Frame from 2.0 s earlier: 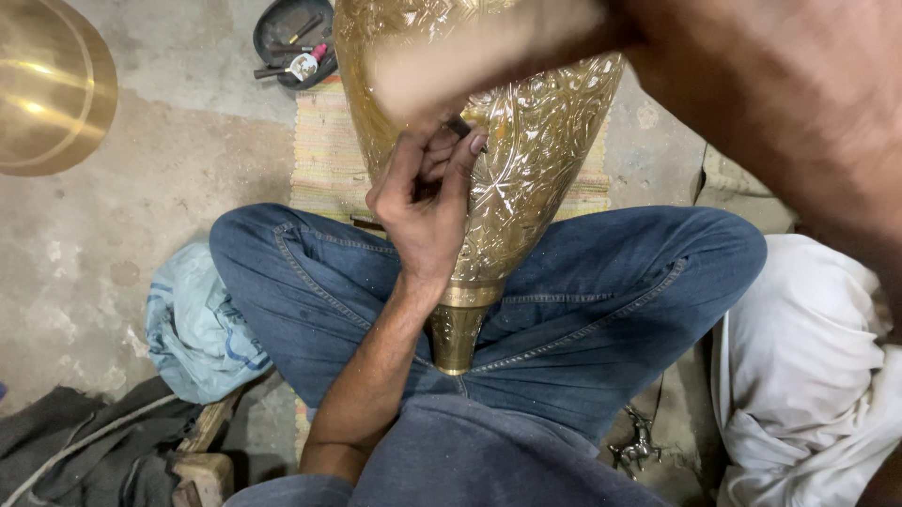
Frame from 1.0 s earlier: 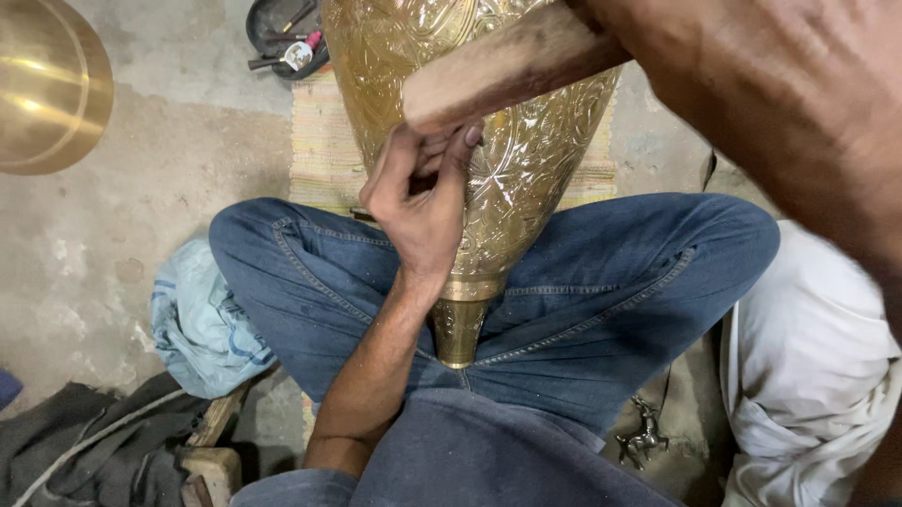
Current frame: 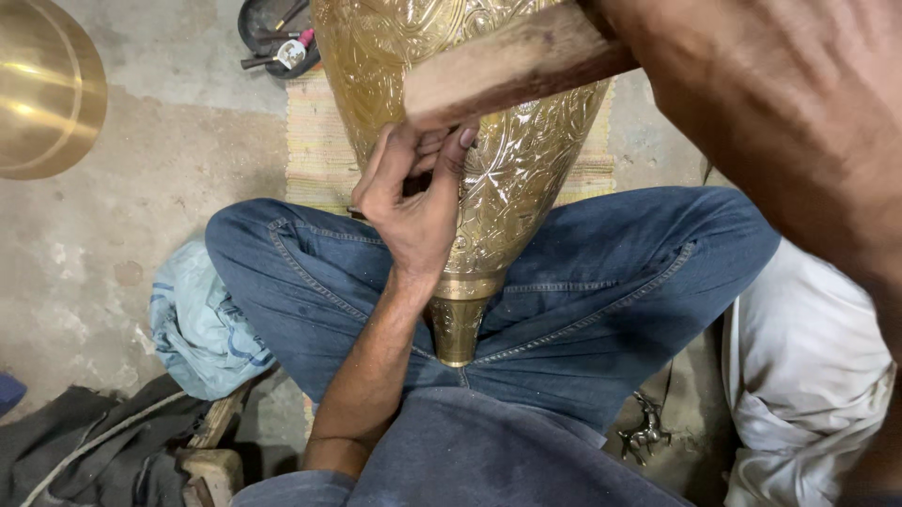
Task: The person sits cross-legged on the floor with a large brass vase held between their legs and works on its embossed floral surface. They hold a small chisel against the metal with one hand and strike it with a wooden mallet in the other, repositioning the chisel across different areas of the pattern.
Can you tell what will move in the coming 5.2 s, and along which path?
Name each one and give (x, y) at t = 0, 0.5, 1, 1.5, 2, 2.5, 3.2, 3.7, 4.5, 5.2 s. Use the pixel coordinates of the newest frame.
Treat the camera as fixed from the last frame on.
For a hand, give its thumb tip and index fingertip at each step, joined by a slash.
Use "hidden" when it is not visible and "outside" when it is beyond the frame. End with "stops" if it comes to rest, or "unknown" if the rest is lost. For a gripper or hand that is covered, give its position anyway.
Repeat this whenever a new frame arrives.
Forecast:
small dark metal chisel: hidden (480, 148) (508, 142) (539, 136) (571, 130) (633, 114) (670, 121) (691, 146) (714, 163) (724, 165)
wooden block mallet: (528, 61) (562, 94) (589, 127) (607, 137) (660, 46) outside (829, 50) (858, 84) (896, 104) (824, 120)
left hand: (460, 134)/(438, 117) (490, 157)/(476, 141) (519, 183)/(503, 158) (529, 185)/(517, 160) (564, 155)/(566, 117) (614, 141)/(629, 95) (657, 154)/(669, 109) (677, 175)/(690, 133) (695, 191)/(723, 150) (705, 195)/(718, 160)
right hand: (635, 28)/(623, 11) (644, 74)/(648, 50) (681, 121)/(698, 88) (698, 112)/(708, 70) (724, 65)/(753, 30) (868, 1)/(893, 2) (770, 74)/(801, 49) (778, 102)/(811, 88) (834, 106)/(860, 122) (840, 149)/(884, 133)

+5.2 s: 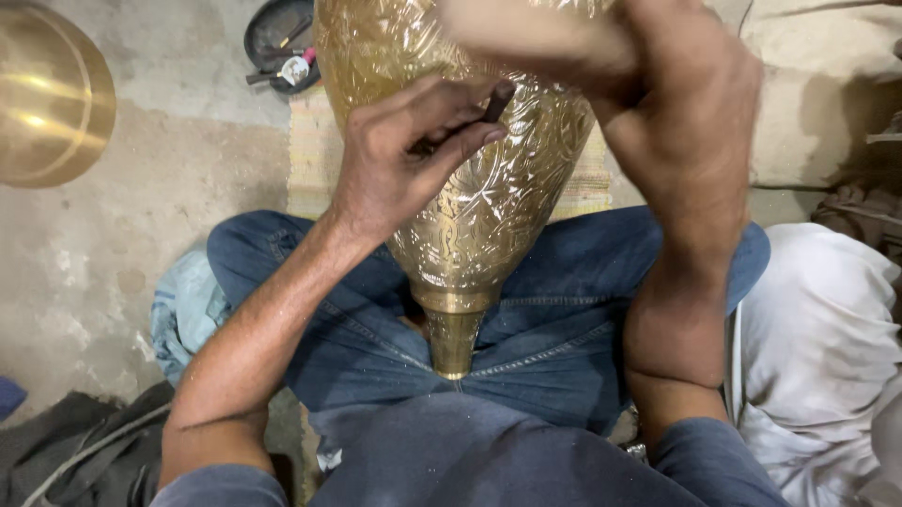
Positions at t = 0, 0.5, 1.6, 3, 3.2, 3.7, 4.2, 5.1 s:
small dark metal chisel: (496, 104) (503, 103) (514, 112) (530, 100) (533, 113) (543, 97) (547, 102) (556, 96)
wooden block mallet: (564, 42) (637, 40) (576, 66) (653, 40) (596, 70) (620, 40) (656, 27) (682, 24)
left hand: (488, 141)/(485, 98) (498, 139)/(498, 92) (510, 136)/(512, 98) (522, 133)/(526, 96) (526, 136)/(529, 100) (537, 128)/(539, 87) (537, 128)/(542, 89) (549, 127)/(548, 88)
right hand: (598, 79)/(612, 50) (588, 63)/(610, 27) (627, 64)/(647, 46) (627, 63)/(659, 60) (629, 79)/(665, 55) (644, 59)/(679, 53) (655, 60)/(691, 67) (676, 51)/(698, 33)

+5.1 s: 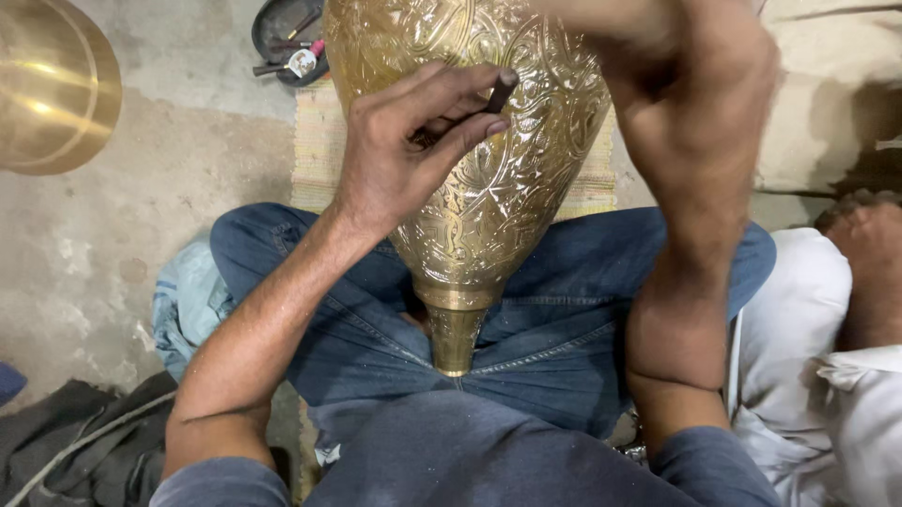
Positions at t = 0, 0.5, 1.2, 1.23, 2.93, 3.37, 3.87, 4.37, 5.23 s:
small dark metal chisel: (499, 94) (501, 81) (510, 86) (512, 86) (478, 51) (493, 42) (491, 40) (497, 27) (500, 25)
wooden block mallet: (620, 20) (642, 22) (579, 39) (583, 33) hidden hidden outside stops
left hand: (494, 127)/(490, 86) (496, 116)/(500, 66) (505, 119)/(505, 76) (505, 120)/(505, 75) (494, 82)/(465, 36) (506, 71)/(479, 28) (505, 65)/(475, 21) (511, 54)/(480, 9) (511, 52)/(489, 9)
right hand: (618, 49)/(635, 30) (632, 64)/(649, 19) (637, 45)/(640, 29) (645, 45)/(638, 22) unknown

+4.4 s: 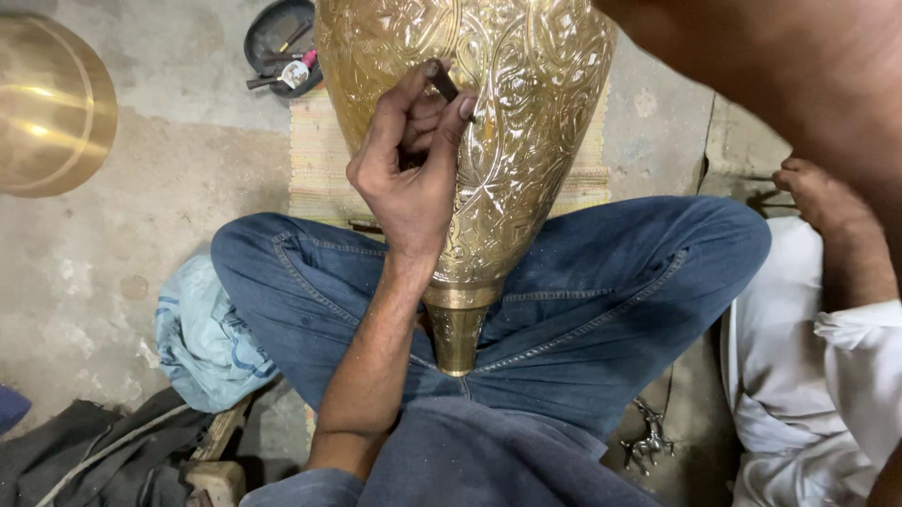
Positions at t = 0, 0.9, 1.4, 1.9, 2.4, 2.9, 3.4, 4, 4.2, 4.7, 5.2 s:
large embossed brass vase: (465, 149) (465, 149) (465, 149) (465, 149) (465, 149) (465, 149) (472, 124) (496, 134) stops
small dark metal chisel: (445, 85) (448, 82) (452, 79) (456, 79) (469, 88) (458, 63) (313, 76) (309, 80) (413, 89) (507, 87) (515, 87)
wooden block mallet: (455, 12) (453, 9) (507, 3) (599, 13) (527, 30) (552, 0) (644, 26) (680, 41) (653, 31) (565, 1) (586, 28)
left hand: (462, 106)/(427, 70) (461, 105)/(436, 70) (463, 103)/(438, 65) (463, 105)/(444, 66) (474, 104)/(464, 77) (458, 82)/(447, 73) (327, 77)/(334, 76) (323, 84)/(319, 71) (425, 102)/(410, 87) (517, 101)/(498, 85) (527, 113)/(512, 99)
right hand: (633, 11)/(650, 17) (605, 1)/(633, 13) outside (604, 11)/(627, 7) (622, 14)/outside outside outside outside outside outside (702, 6)/outside

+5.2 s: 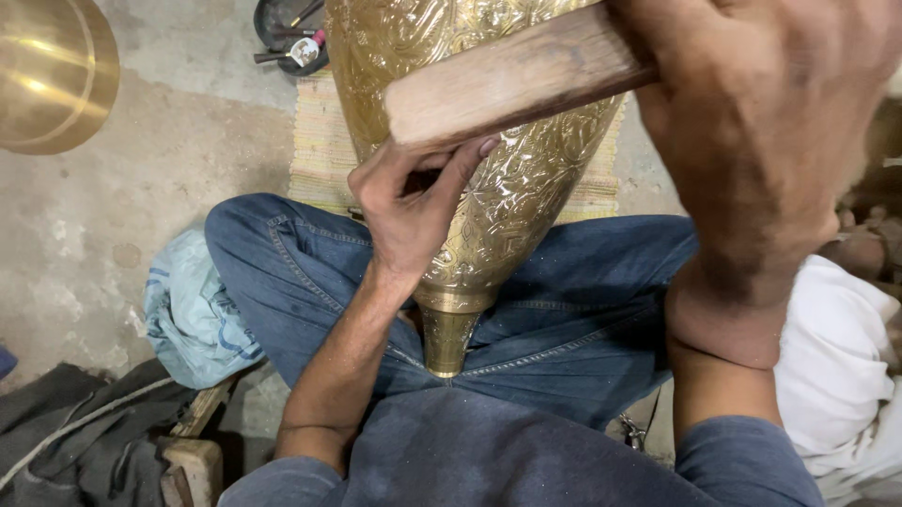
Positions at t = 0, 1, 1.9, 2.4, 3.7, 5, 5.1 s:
small dark metal chisel: (461, 124) (477, 127) (484, 129) (482, 137) (490, 143) (507, 88) (510, 93)
wooden block mallet: (533, 73) (614, 51) (589, 44) (506, 81) (590, 46) (604, 9) (612, 3)
left hand: (478, 150)/(462, 134) (482, 153)/(466, 115) (487, 156)/(471, 121) (482, 162)/(469, 127) (486, 171)/(478, 135) (513, 119)/(504, 78) (511, 119)/(505, 76)
right hand: (661, 62)/(674, 24) (561, 70)/(591, 69) (618, 84)/(597, 53) (580, 103)/(573, 50) (544, 92)/(563, 12) (689, 27)/outside (704, 23)/outside

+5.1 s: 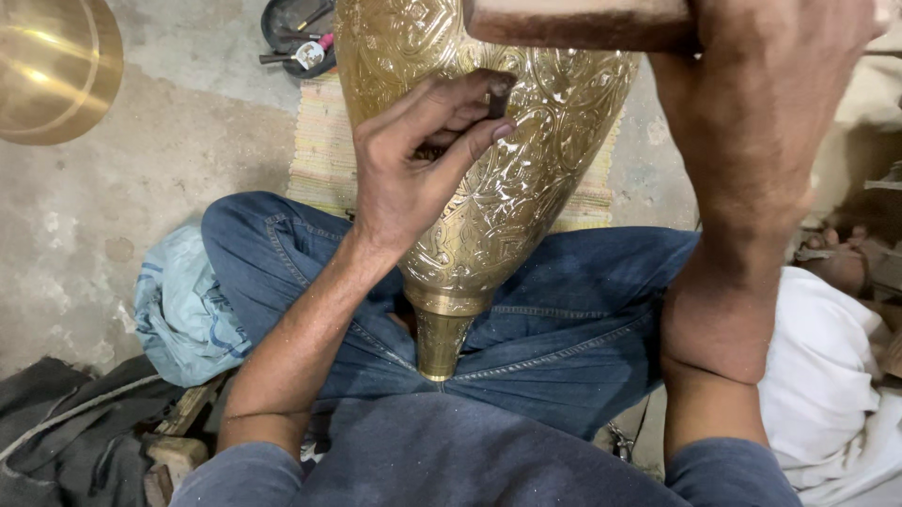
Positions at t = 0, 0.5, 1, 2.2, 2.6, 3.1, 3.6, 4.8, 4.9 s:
wooden block mallet: (599, 20) (691, 26) (584, 37) (620, 38) (639, 22) (555, 40) (632, 26) (554, 57) (629, 44)
left hand: (498, 128)/(493, 86) (501, 128)/(498, 77) (496, 129)/(488, 96) (487, 144)/(481, 106) (488, 132)/(483, 84) (489, 139)/(478, 104) (488, 128)/(482, 82) (493, 132)/(485, 99) (491, 127)/(484, 85)
right hand: (688, 43)/outside (674, 33)/(699, 38) (622, 57)/(647, 21) (604, 60)/(615, 41) (619, 36)/(658, 51) (585, 52)/(609, 41) (624, 35)/(653, 35) (628, 74)/(616, 36) (620, 73)/(607, 32)

